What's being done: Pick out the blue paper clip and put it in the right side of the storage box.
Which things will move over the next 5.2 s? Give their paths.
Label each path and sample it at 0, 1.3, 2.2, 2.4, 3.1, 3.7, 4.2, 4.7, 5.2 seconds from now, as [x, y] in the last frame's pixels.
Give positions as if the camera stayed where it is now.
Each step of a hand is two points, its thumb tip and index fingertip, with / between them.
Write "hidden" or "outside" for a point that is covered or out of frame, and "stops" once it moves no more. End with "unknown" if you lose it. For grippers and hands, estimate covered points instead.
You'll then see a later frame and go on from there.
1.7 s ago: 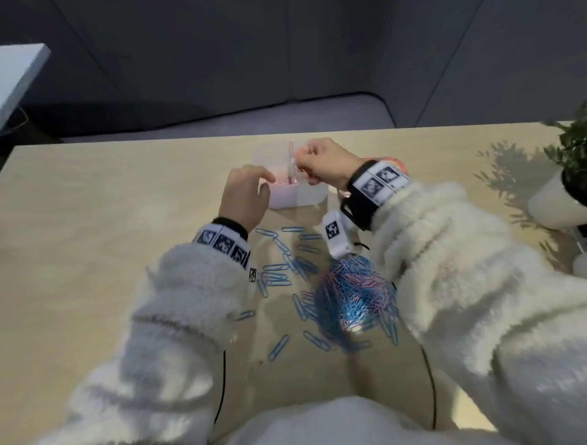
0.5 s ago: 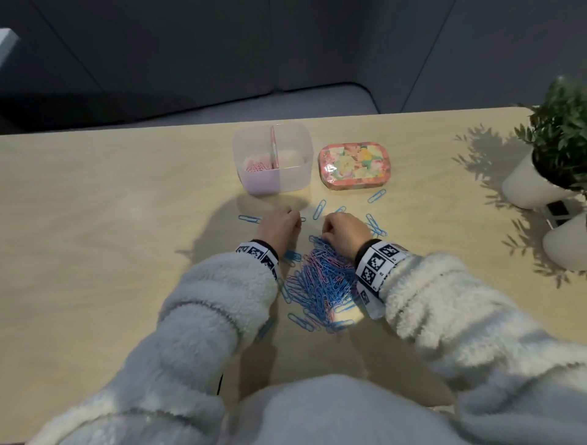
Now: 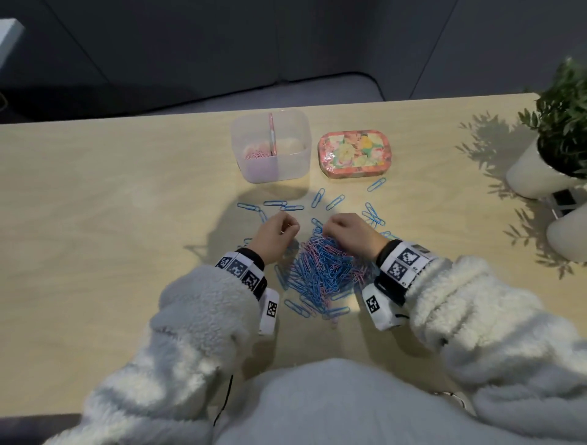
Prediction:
bunch of pink paper clips: hidden [337, 228] [325, 234] [323, 234] [317, 236] [312, 238] [335, 241] [331, 221] [326, 199]
left hand: [295, 225]/[297, 229] [266, 248]/[270, 255] [300, 249]/[288, 262] [286, 261]/[277, 267] [303, 252]/[292, 252] [292, 260]/[285, 257] [282, 267]/[277, 261] [285, 277]/[283, 277] [256, 144]/[258, 147]
right hand: [326, 228]/[326, 239] [337, 217]/[331, 215] [323, 232]/[313, 228] [305, 256]/[315, 258] [306, 240]/[311, 240] [308, 248]/[317, 252] [328, 228]/[327, 230] [314, 244]/[318, 246] [322, 188]/[326, 200]

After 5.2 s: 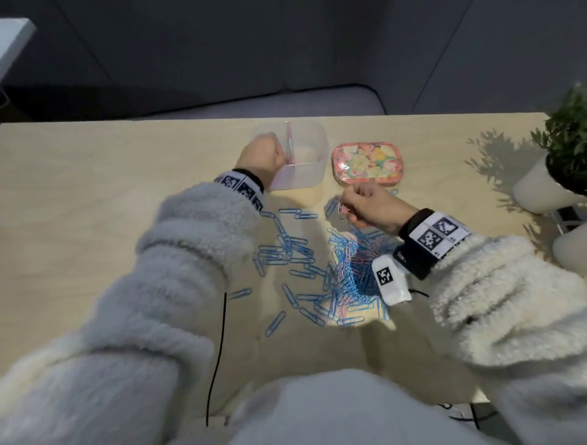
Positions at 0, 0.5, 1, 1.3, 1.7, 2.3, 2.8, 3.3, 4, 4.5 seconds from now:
bunch of pink paper clips: [345, 208] [282, 139] hidden hidden hidden hidden hidden hidden hidden hidden
bunch of pink paper clips: hidden hidden hidden hidden hidden [404, 259] [419, 246] [415, 247] [408, 247] hidden
left hand: [276, 152]/[277, 155] [265, 184]/[274, 179] [320, 262]/[325, 257] [339, 274]/[344, 268] [338, 262]/[336, 259] [325, 244]/[329, 245] [345, 266]/[340, 261] [330, 235]/[337, 238] [334, 240]/[331, 240] [355, 245]/[355, 244]
right hand: [341, 198]/[346, 209] [280, 132]/[275, 134] [357, 166]/[342, 162] [372, 253]/[366, 251] [359, 265]/[358, 264] [401, 253]/[394, 249] [404, 246]/[407, 252] [368, 265]/[370, 265] [404, 232]/[396, 239] [372, 251]/[377, 252]

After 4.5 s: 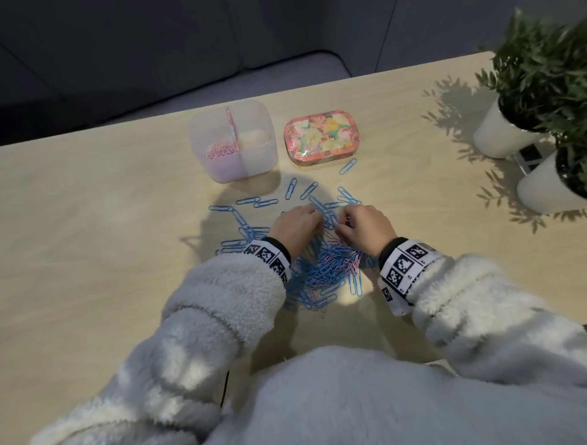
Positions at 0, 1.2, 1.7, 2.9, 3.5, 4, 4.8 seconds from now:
left hand: [317, 224]/[319, 224] [269, 205]/[268, 212] [242, 196]/[252, 202] [295, 194]/[299, 195] [282, 181]/[278, 183] [212, 131]/[214, 127] [279, 240]/[286, 236]
right hand: [337, 227]/[342, 228] [321, 235]/[328, 243] [332, 238]/[338, 242] [332, 221]/[336, 229] [324, 233]/[336, 238] [246, 122]/[251, 129] [323, 166]/[311, 173]

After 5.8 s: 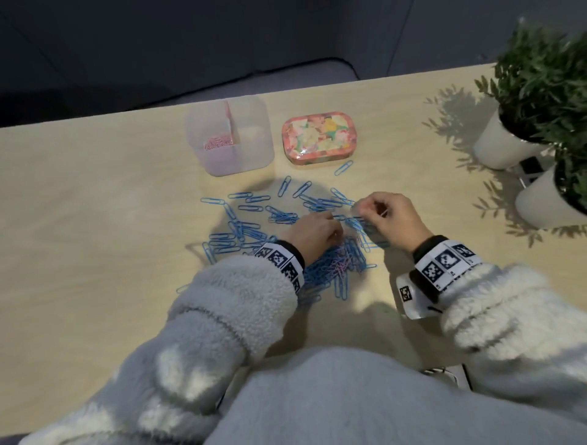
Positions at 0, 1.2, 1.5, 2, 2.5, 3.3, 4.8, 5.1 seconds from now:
bunch of pink paper clips: [377, 210] [394, 221] [393, 221] [393, 220] [370, 220] [333, 221] [329, 223] [330, 215]
small bunch of pink paper clips: hidden [318, 216] [315, 229] [312, 219] hidden hidden hidden hidden
left hand: [339, 236]/[339, 233] [317, 213]/[322, 220] [324, 209]/[317, 219] [322, 208]/[314, 218] [315, 245]/[300, 250] [269, 257]/[269, 254] [287, 255]/[288, 249] [277, 247]/[276, 246]
right hand: [360, 211]/[357, 210] [395, 219]/[383, 216] [377, 220]/[383, 235] [375, 222]/[380, 229] [325, 242]/[336, 240] [326, 228]/[329, 235] [326, 231]/[324, 237] [308, 244]/[305, 245]

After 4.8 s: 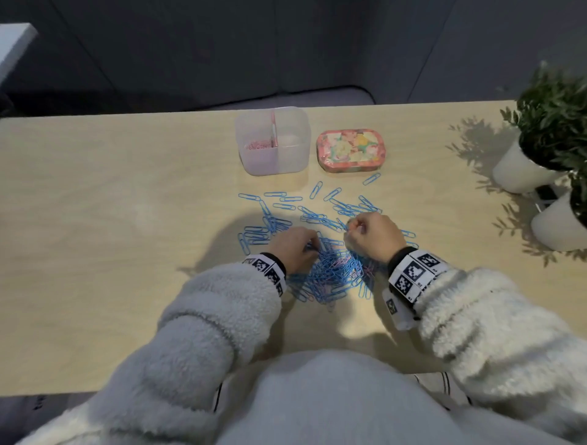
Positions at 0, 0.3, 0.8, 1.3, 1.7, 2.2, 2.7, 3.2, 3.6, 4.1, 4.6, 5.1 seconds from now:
bunch of pink paper clips: [359, 226] [361, 217] [365, 202] [324, 153] [255, 139] hidden hidden hidden hidden hidden hidden hidden
bunch of pink paper clips: hidden hidden hidden hidden hidden hidden hidden [381, 235] [389, 240] [413, 239] [403, 245] [394, 251]
left hand: [316, 251]/[317, 247] [307, 243]/[306, 243] [269, 179]/[272, 181] [267, 122]/[260, 112] [250, 194]/[255, 188] [312, 260]/[321, 252] [323, 251]/[320, 256] [311, 235]/[316, 234] [303, 242]/[308, 241] [370, 255]/[354, 253] [330, 236]/[327, 240] [353, 252]/[347, 248]
right hand: [355, 232]/[352, 238] [336, 244]/[334, 244] [350, 202]/[362, 209] [326, 127]/[316, 138] [248, 105]/[244, 124] [350, 243]/[346, 249] [348, 256]/[346, 259] [389, 229]/[375, 229] [390, 226]/[377, 240] [417, 241]/[407, 232] [359, 270]/[379, 272] [395, 243]/[395, 247]

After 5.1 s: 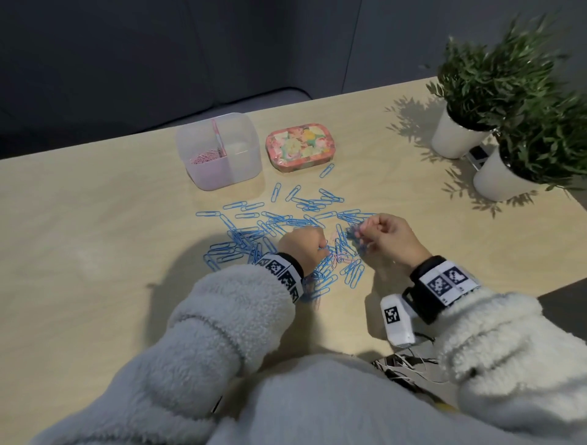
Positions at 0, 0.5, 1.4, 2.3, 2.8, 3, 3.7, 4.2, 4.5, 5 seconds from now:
bunch of pink paper clips: [364, 235] [365, 240] hidden hidden hidden hidden [376, 225] hidden hidden hidden
left hand: [326, 245]/[319, 243] [336, 231]/[328, 228] [318, 223]/[323, 232] [317, 220]/[316, 236] [315, 239]/[309, 237] [308, 240]/[304, 238] [316, 234]/[315, 237] [304, 236]/[297, 236] [291, 225]/[283, 227] [317, 243]/[308, 244]
right hand: [363, 227]/[364, 230] [354, 220]/[356, 228] [384, 241]/[384, 247] [368, 251]/[368, 254] [332, 245]/[341, 251] [349, 231]/[351, 239] [358, 229]/[363, 232] [343, 256]/[347, 253] [346, 252]/[352, 256] [345, 257]/[344, 251]

